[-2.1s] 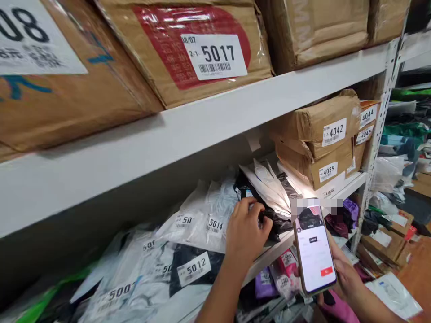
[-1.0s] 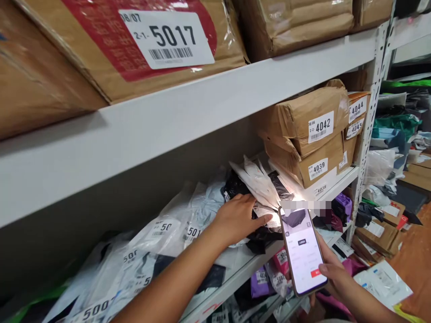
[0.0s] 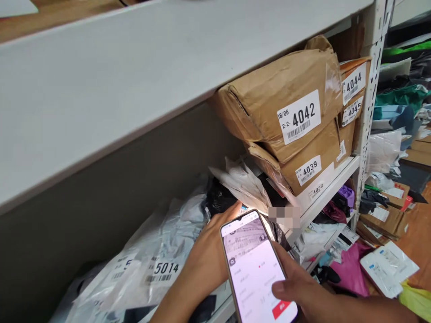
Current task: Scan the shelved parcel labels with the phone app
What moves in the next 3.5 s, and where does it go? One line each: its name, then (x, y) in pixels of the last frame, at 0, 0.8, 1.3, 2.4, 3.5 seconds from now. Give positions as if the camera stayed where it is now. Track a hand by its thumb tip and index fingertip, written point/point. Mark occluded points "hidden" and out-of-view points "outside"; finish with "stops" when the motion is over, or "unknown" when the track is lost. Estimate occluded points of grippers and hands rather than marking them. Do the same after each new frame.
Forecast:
smartphone: (258, 270) (258, 274) (258, 275) (279, 237) (284, 246)
black parcel with blue-marked label: (241, 212) hidden hidden (248, 235) (218, 235)
left hand: (245, 237)/(248, 208) (247, 238)/(250, 210) (247, 234)/(253, 209) (217, 207)/(223, 198) (244, 262)/(248, 240)
right hand: (272, 294)/(249, 250) (268, 298)/(247, 250) (272, 298)/(248, 243) (277, 276)/(268, 225) (286, 280)/(280, 229)

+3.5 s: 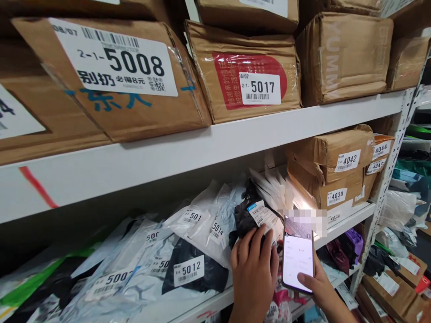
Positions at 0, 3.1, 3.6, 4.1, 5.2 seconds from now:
smartphone: (298, 253) (318, 270) (319, 268) (318, 260) (312, 260)
black parcel with blue-marked label: (255, 220) hidden hidden (250, 221) (261, 230)
right hand: (299, 277)/(294, 240) outside/(303, 252) outside/(304, 245) (345, 289)/(303, 242) (333, 293)/(299, 260)

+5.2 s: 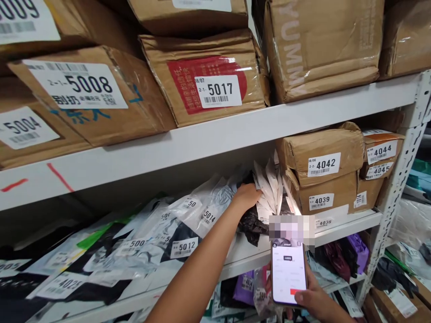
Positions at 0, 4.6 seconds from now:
smartphone: (288, 265) (279, 244)
black parcel with red-marked label: (251, 187) (249, 199)
left hand: (258, 191)/(255, 196) (268, 217)/(272, 208)
right hand: (297, 303)/(278, 260) (277, 275)/(278, 229)

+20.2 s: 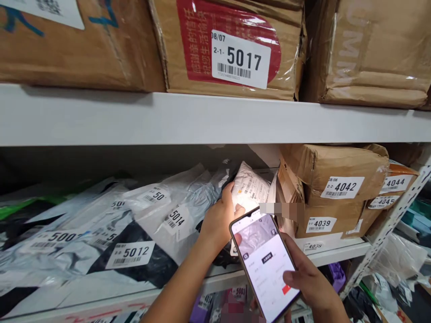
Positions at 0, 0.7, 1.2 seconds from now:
smartphone: (266, 265) (265, 249) (266, 250)
left hand: (235, 206)/(230, 186) (247, 207)/(238, 188) (248, 209)/(236, 187)
right hand: (281, 280)/(263, 238) (286, 248)/(262, 224) (288, 246)/(264, 223)

